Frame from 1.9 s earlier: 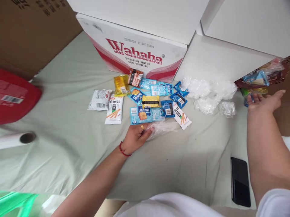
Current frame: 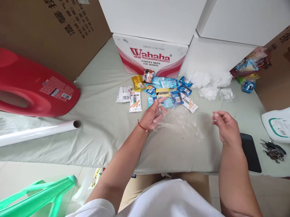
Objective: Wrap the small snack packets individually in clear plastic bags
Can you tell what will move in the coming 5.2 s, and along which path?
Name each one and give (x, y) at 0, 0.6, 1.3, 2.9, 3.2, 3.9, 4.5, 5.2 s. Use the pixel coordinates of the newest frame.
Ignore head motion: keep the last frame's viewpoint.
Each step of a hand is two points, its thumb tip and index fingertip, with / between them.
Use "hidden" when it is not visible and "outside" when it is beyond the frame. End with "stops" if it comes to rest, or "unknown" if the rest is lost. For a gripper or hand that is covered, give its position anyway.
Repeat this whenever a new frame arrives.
clear plastic wrap sheet: (178, 121) (177, 113) (175, 141) (167, 144) stops
dark blue snack packet: (177, 97) (177, 97) (177, 97) (178, 93) (183, 90) (163, 90) (176, 123) (173, 128)
yellow snack packet with black stripe: (163, 93) (163, 93) (163, 93) (163, 93) (163, 93) (162, 94) (168, 123) (164, 127)
left hand: (158, 97)/(167, 98) (155, 115)/(162, 113) (156, 121)/(150, 128) (167, 124)/(169, 116) (166, 124)/(169, 117) (166, 123)/(169, 116) (163, 121)/(168, 115) (160, 117)/(166, 114)
right hand: (214, 114)/(213, 113) (202, 94)/(199, 93) (182, 161)/(168, 160) (174, 99)/(182, 97) (179, 96)/(182, 95) (165, 99)/(161, 85) (176, 130)/(166, 114) (179, 138)/(176, 120)

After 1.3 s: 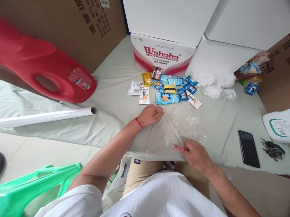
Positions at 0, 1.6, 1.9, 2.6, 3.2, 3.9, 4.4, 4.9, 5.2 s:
clear plastic wrap sheet: (180, 128) (174, 130) (174, 130) (174, 130) (174, 130) (174, 130) (179, 130) (179, 121) (176, 119)
dark blue snack packet: (183, 94) (183, 90) (188, 88) (169, 87) (181, 114) (178, 120) stops
yellow snack packet with black stripe: (170, 89) (170, 89) (170, 89) (168, 91) (174, 114) (169, 120) (169, 120) hidden hidden
left hand: (163, 112)/(157, 118) (172, 117)/(174, 110) (172, 117)/(174, 111) (171, 116)/(174, 110) (169, 114)/(174, 110) (166, 110)/(172, 108) (168, 153)/(171, 143) (156, 121)/(156, 124) (155, 112)/(153, 116)
right hand: (185, 149)/(172, 147) (179, 96)/(186, 95) (184, 92)/(187, 92) (171, 95)/(167, 82) (181, 121)/(173, 106) (183, 128)/(182, 111) (195, 148)/(191, 138) (199, 128)/(197, 129) (192, 111)/(192, 114)

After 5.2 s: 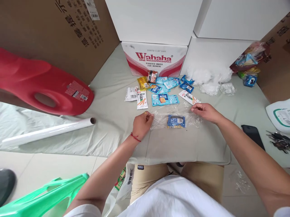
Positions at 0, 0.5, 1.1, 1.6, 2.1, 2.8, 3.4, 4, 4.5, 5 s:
clear plastic wrap sheet: (174, 121) (177, 119) (174, 119) (173, 123) (171, 124) (172, 125) (183, 123) (169, 122) (173, 122) (195, 122)
dark blue snack packet: (176, 121) (176, 121) (177, 121) (173, 124) (172, 124) (170, 126) (171, 123) (166, 123) (172, 122) (193, 125)
yellow snack packet with black stripe: hidden hidden hidden hidden hidden hidden hidden hidden (167, 118) (191, 122)
left hand: (153, 115)/(152, 120) (163, 129)/(171, 125) (173, 131)/(178, 120) (162, 126)/(169, 125) (148, 134)/(157, 134) (159, 129)/(156, 129) (171, 128)/(174, 125) (172, 131)/(174, 129) (172, 130)/(171, 119) (184, 142)/(191, 123)
right hand: (190, 111)/(191, 113) (179, 104)/(177, 98) (180, 111)/(178, 112) (181, 127)/(168, 124) (181, 127)/(169, 125) (176, 136)/(168, 131) (191, 113)/(185, 110) (171, 117)/(173, 120) (176, 115)/(174, 121) (196, 121)/(193, 122)

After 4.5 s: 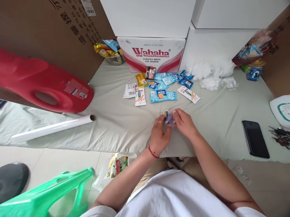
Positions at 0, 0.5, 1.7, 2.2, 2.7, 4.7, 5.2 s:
clear plastic wrap sheet: (169, 118) (190, 119) hidden hidden hidden hidden hidden
dark blue snack packet: (169, 118) (191, 121) hidden hidden hidden hidden hidden
yellow snack packet with black stripe: (165, 115) (190, 118) hidden hidden hidden hidden hidden
clear plastic bowl: (113, 57) (113, 57) (113, 57) (114, 60) (119, 75) (255, 78) (246, 67)
left hand: (169, 126)/(169, 115) (181, 139)/(188, 119) (116, 77)/(116, 74) (119, 66)/(116, 66) (120, 90)/(114, 89) (143, 132)/(144, 129) (142, 132)/(145, 130)
right hand: (173, 112)/(171, 117) (193, 117)/(191, 118) unknown

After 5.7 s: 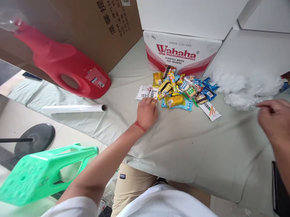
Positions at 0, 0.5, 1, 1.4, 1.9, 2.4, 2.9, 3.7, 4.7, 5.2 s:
bunch of yellow snack bars: (172, 86) (173, 87) (142, 128) (148, 134) (165, 122) (162, 128) (155, 136) (155, 139) stops
green and brown snack packets: (192, 93) (192, 93) (192, 93) (192, 93) (192, 93) (192, 93) (192, 93) (192, 93) (198, 97) (208, 102)
left hand: (154, 107)/(157, 103) (158, 110)/(156, 108) (155, 129)/(148, 139) (160, 136)/(161, 140) (174, 135)/(175, 126) (168, 132)/(170, 128) (165, 144)/(165, 138) (161, 144)/(164, 130) stops
right hand: (267, 108)/(257, 104) (176, 95)/(179, 93) (178, 91)/(177, 86) (174, 87)/(173, 85) (166, 122)/(171, 124) (166, 132)/(166, 131) (183, 86)/(187, 81) (175, 138)/(170, 135) (196, 101)/(197, 90) (210, 97)/(210, 97)

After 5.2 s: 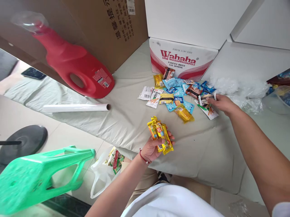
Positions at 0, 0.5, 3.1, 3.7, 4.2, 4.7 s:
bunch of yellow snack bars: (160, 135) (162, 135) (113, 157) stops
green and brown snack packets: (207, 102) hidden (121, 159) stops
small pale blue and brown snack packet: (189, 82) (189, 82) (189, 82) (190, 97) (121, 172) hidden
left hand: (166, 142)/(167, 129) (166, 141)/(167, 127) (135, 159)/(134, 155) (140, 170)/(141, 165) (120, 166)/(119, 167) unknown

